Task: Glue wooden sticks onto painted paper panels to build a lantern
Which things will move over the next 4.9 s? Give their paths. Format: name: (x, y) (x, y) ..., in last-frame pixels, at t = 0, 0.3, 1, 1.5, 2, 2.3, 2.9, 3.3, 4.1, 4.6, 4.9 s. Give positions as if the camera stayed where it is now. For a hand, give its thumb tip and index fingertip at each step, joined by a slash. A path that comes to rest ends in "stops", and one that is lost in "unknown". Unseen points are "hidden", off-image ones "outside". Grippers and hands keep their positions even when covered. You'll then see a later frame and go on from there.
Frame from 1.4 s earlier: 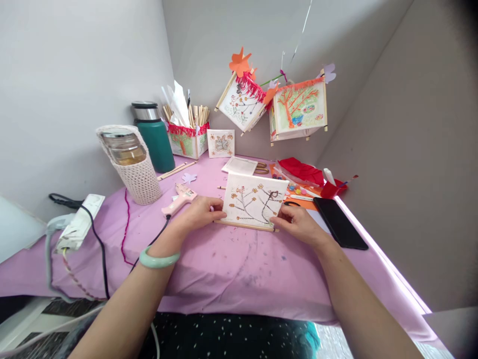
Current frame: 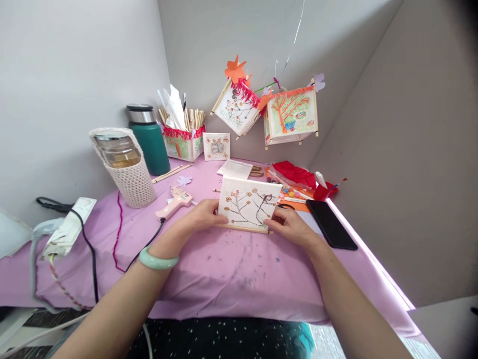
left hand: (225, 220)/(229, 214) (224, 221)/(229, 215) (224, 220)/(227, 219) (226, 224)/(233, 212) (224, 223)/(230, 213) (225, 222)/(230, 212) (213, 221)/(215, 220) (213, 222)/(214, 223) stops
right hand: (267, 221)/(270, 227) (260, 224)/(260, 221) (257, 227)/(252, 221) (257, 228)/(252, 220) (257, 228)/(252, 220) (257, 228)/(253, 221) (257, 227)/(254, 222) (258, 227)/(256, 223) (269, 224)/(270, 224) (276, 228)/(272, 230) (277, 229)/(271, 232)

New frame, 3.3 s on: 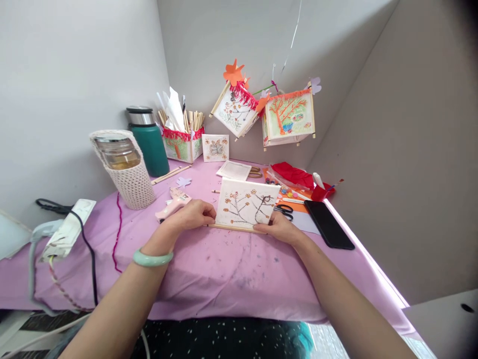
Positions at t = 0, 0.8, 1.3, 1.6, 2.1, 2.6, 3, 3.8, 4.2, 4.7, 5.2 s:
right hand: (256, 228)/(254, 224) (267, 224)/(268, 224) (274, 229)/(270, 231) (275, 230)/(269, 232) (273, 233)/(271, 236) (267, 230)/(266, 231) (267, 231)/(265, 231) (260, 231)/(254, 221) (260, 232)/(255, 223) (260, 232)/(254, 222) (280, 213)/(275, 211)

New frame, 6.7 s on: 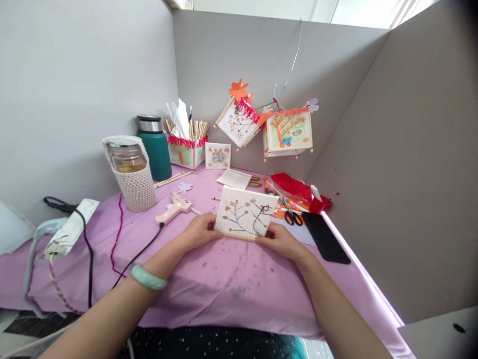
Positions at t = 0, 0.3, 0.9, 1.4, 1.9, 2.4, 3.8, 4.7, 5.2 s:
painted paper lantern panels with wooden sticks: (245, 213) (245, 214) (247, 209) (252, 206) (258, 209) (259, 209) (249, 209) (242, 209) (241, 209)
left hand: (222, 235)/(222, 229) (222, 233)/(223, 229) (216, 224)/(217, 223) (220, 189)/(221, 191) (233, 188)/(245, 177) (236, 188)/(235, 182) (229, 200)/(232, 192) (231, 193)/(236, 188) (230, 193)/(236, 188)
right hand: (257, 240)/(251, 229) (257, 240)/(250, 227) (259, 238)/(255, 229) (273, 229)/(267, 212) (268, 227)/(262, 220) (268, 227)/(261, 219) (263, 197)/(259, 192) (242, 188)/(238, 190) (242, 189)/(236, 191)

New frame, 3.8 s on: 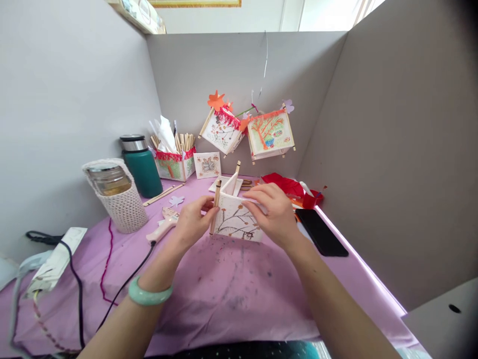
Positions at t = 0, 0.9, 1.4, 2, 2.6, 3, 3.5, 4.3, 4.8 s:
painted paper lantern panels with wooden sticks: (238, 215) (231, 217) (230, 217) (232, 214) (242, 216) (241, 215) (242, 217) (227, 217) (227, 218)
left hand: (218, 209)/(220, 201) (218, 203)/(223, 197) (217, 202)/(223, 196) (217, 205)/(218, 200) (213, 225)/(214, 230) (213, 225)/(213, 231) (222, 205)/(221, 191) (220, 200)/(221, 189) (221, 199)/(226, 194)
right hand: (247, 202)/(244, 198) (228, 196)/(224, 199) (228, 197)/(223, 199) (239, 191)/(234, 184) (252, 232)/(249, 221) (252, 239)/(245, 220) (252, 227)/(248, 216) (227, 196)/(223, 194) (228, 196)/(225, 198)

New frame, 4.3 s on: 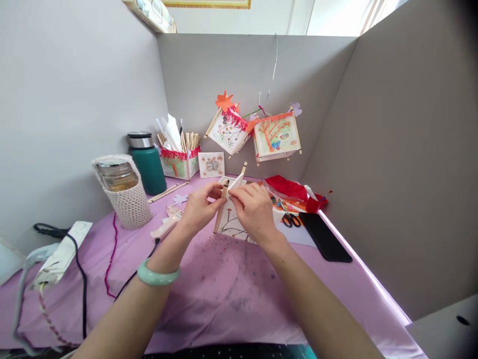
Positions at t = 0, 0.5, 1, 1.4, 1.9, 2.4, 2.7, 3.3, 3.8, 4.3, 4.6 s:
painted paper lantern panels with wooden sticks: (232, 217) (232, 219) (231, 218) (240, 212) (226, 194) (235, 214) (234, 220) stops
left hand: (225, 200)/(226, 190) (227, 200)/(231, 195) (225, 198)/(229, 194) (219, 205)/(219, 206) (208, 205)/(210, 207) (218, 225)/(218, 231) (221, 232)/(215, 240) (210, 227)/(214, 221) (209, 226)/(214, 220) (205, 221)/(214, 215) (209, 218)/(215, 212)
right hand: (233, 197)/(229, 195) (233, 196)/(230, 199) (232, 196)/(229, 197) (273, 194)/(268, 185) (258, 212)/(254, 207) (258, 217)/(253, 217) (251, 229)/(244, 230) (239, 258)/(237, 243) (239, 256)/(246, 252) (254, 245)/(248, 243) (254, 214)/(253, 213)

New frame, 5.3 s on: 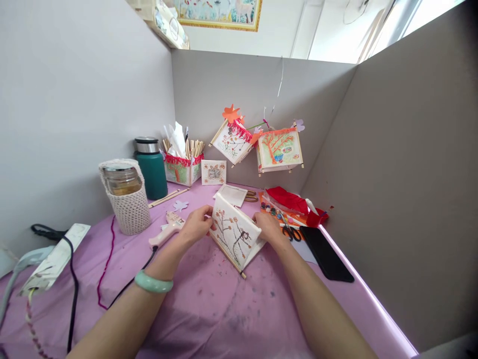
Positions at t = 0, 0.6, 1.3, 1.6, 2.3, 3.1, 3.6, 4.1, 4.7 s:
painted paper lantern panels with wooden sticks: (235, 232) (238, 209) stops
left hand: (211, 222)/(217, 217) (225, 196)/(236, 198) (215, 186)/(213, 186) (214, 191)/(209, 191) (215, 211)/(217, 209) (218, 207)/(217, 207) (220, 210)/(218, 213) (214, 211)/(217, 211) (212, 212)/(214, 208)
right hand: (254, 224)/(254, 224) (265, 208)/(266, 207) (257, 216)/(259, 214) (255, 220)/(257, 215) stops

